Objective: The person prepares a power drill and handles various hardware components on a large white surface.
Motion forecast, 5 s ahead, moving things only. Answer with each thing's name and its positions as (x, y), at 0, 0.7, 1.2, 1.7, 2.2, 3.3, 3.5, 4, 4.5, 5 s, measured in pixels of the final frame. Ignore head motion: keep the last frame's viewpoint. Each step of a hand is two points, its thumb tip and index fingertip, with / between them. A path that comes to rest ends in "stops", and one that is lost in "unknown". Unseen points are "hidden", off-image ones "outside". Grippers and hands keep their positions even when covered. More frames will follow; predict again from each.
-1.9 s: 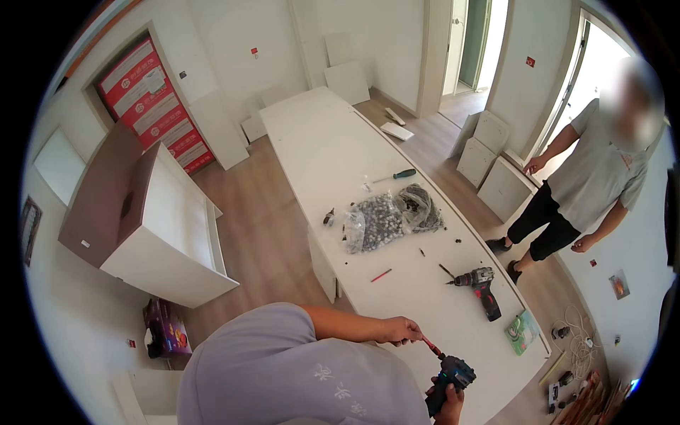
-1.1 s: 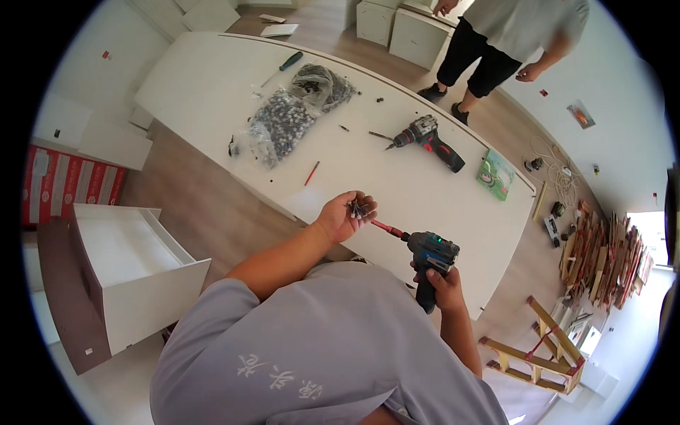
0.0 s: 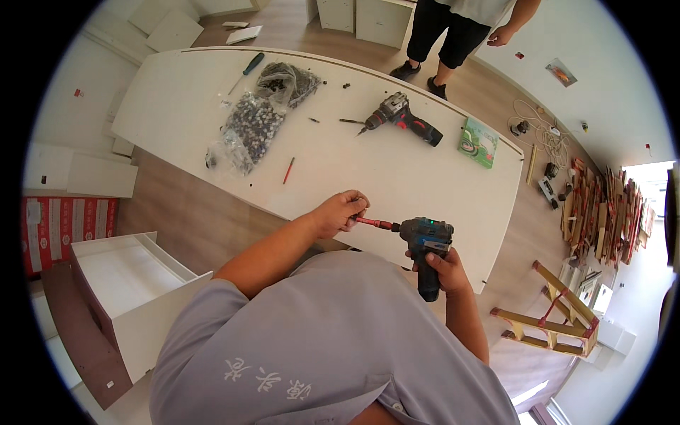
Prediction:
blue and black cordless driver with red bit: (426, 240) (475, 213) (492, 138) (488, 121) (494, 114) (294, 242) (262, 254) (246, 243) (259, 225) (258, 184)
handful of connector screws: hidden hidden hidden hidden hidden (203, 206) (217, 209) (216, 210) (237, 220) (223, 234)
left hand: (365, 202)/(367, 209) (327, 183)/(329, 196) (329, 184)/(329, 198) (331, 188)/(332, 201) (213, 180)/(217, 176) (199, 191)/(207, 194) (216, 201)/(223, 196) (212, 194)/(215, 196) (238, 203)/(245, 204) (222, 230)/(226, 221)
right hand: (427, 254)/(417, 241) (468, 219)/(465, 216) (483, 142)/(489, 149) (477, 125)/(482, 133) (491, 118)/(492, 124) (286, 258)/(291, 244) (255, 272)/(261, 259) (240, 263)/(243, 255) (251, 242)/(259, 236) (253, 201)/(268, 192)

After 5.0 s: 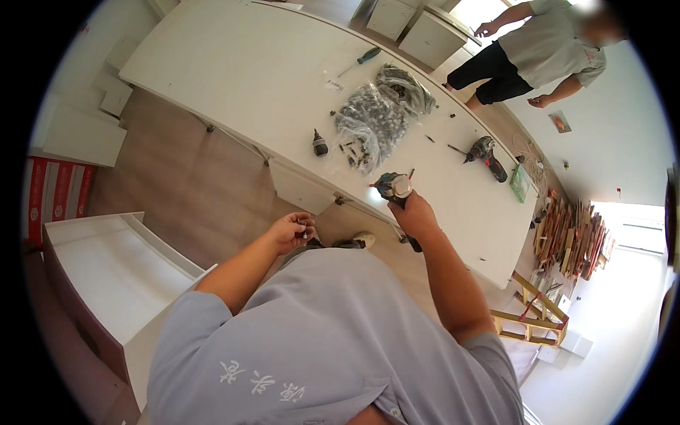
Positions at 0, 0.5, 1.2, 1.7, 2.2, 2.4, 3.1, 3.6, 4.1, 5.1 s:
blue and black cordless driver with red bit: (395, 188) (403, 177) (392, 174) (392, 174) (397, 204) (411, 206) (476, 187) (497, 137) (494, 120) (478, 155)
handful of connector screws: (304, 232) (316, 225) (284, 241) (273, 268) (271, 252) (304, 220) (341, 200) (364, 188) (393, 186) hidden
left hand: (304, 227)/(308, 216) (319, 221)/(323, 211) (287, 239)/(287, 230) (273, 262)/(272, 257) (272, 238)/(273, 235) (307, 208)/(311, 205) (415, 168)/(416, 171) (369, 184)/(372, 178) (397, 174)/(400, 175) (399, 158)/(401, 162)
right hand: (393, 205)/(403, 198) (392, 193)/(399, 188) (387, 191)/(396, 189) (387, 191)/(394, 188) (397, 221)/(392, 216) (414, 229)/(404, 220) (475, 199)/(467, 193) (492, 140)/(491, 145) (489, 126)/(490, 132) (482, 171)/(470, 163)

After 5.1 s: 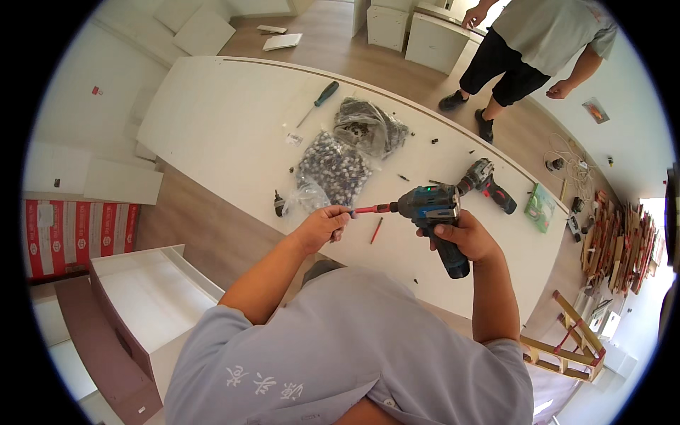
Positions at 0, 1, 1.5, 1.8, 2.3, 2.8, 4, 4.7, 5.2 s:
blue and black cordless driver with red bit: (433, 208) (433, 168) (425, 103) (400, 91) (410, 89) (443, 195) (397, 275) (457, 289) (458, 268)
left hand: (348, 216)/(354, 218) (350, 211)/(352, 202) (313, 255)/(321, 248) (320, 251)/(328, 245) (315, 257)/(323, 250) (294, 257)/(299, 255) (265, 282)/(266, 279) (294, 266)/(294, 262) (317, 276)/(317, 274)
right hand: (436, 230)/(425, 219) (434, 184)/(427, 178) (417, 115)/(422, 118) (399, 108)/(402, 106) (405, 105)/(412, 103) (443, 203)/(438, 196) (390, 285)/(388, 282) (447, 297)/(448, 291) (453, 275)/(449, 272)

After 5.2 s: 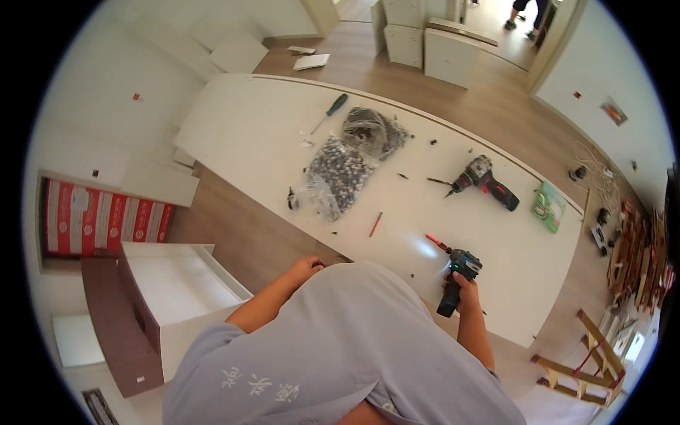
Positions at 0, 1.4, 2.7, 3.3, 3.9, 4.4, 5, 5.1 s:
blue and black cordless driver with red bit: (461, 268) (368, 268) (349, 340) (358, 342) (361, 335) (350, 321) (288, 278) (276, 260)
single black and silver connector screw: hidden hidden (269, 163) (269, 163) (269, 163) (269, 163) (284, 169) (289, 168)
left hand: (323, 268)/(324, 267) (256, 224)/(258, 223) (329, 216)/(339, 212) (344, 215)/(346, 209) (342, 215)/(345, 211) (272, 172)/(274, 166) (283, 166)/(283, 167) (280, 165)/(282, 164)
right hand: (455, 275)/(452, 273) (352, 279)/(363, 268) (331, 340)/(345, 336) (341, 343)/(352, 338) (344, 337)/(355, 332) (333, 324)/(343, 320) (273, 278)/(287, 275) (261, 261)/(275, 257)

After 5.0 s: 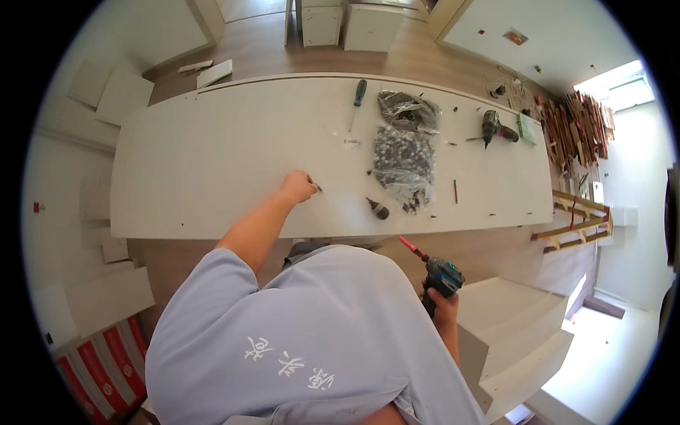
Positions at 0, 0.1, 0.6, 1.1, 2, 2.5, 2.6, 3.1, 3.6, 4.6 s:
blue and black cordless driver with red bit: (443, 277) (431, 272) (407, 300) (395, 268) (390, 270) (392, 270) (392, 270) (396, 268) (382, 271) (260, 221)
single black and silver connector screw: (318, 188) (324, 184) (335, 185) (320, 210) (315, 224) (315, 218) (310, 220) (305, 224) (288, 239) (185, 222)
left hand: (314, 185)/(310, 187) (310, 185)/(308, 183) (329, 183)/(330, 180) (313, 209)/(312, 205) (311, 223)/(317, 222) (307, 220)/(309, 217) (304, 222)/(307, 218) (295, 226)/(298, 222) (279, 244)/(282, 240) (168, 233)/(166, 214)
right hand: (429, 290)/(433, 278) (412, 285)/(417, 272) (378, 307)/(388, 293) (361, 278)/(370, 263) (357, 286)/(366, 265) (359, 286)/(370, 265) (357, 285)/(368, 264) (356, 286)/(365, 266) (343, 296)/(349, 275) (200, 240)/(207, 230)

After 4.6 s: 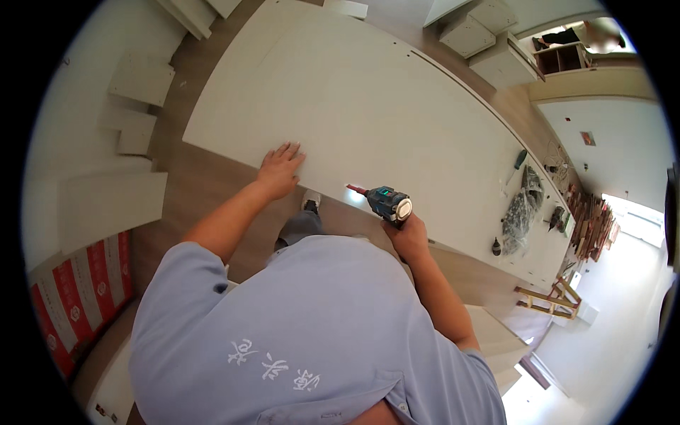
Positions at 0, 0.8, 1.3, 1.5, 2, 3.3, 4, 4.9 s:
blue and black cordless driver with red bit: (390, 205) (376, 203) (426, 193) (445, 205) (417, 200) (412, 195) stops
left hand: (296, 179)/(302, 154) (307, 176)/(319, 152) (303, 180)/(316, 154) (304, 182)/(314, 153) (311, 172)/(315, 148) (316, 181)/(307, 155) (328, 181)/(317, 160) (437, 183)/(433, 190)
right hand: (385, 224)/(393, 215) (384, 212)/(388, 204) (418, 215)/(427, 208) (442, 227)/(450, 211) (445, 221)/(445, 208) (491, 248)/(494, 248) (492, 247)/(490, 248) (482, 229)/(481, 220)

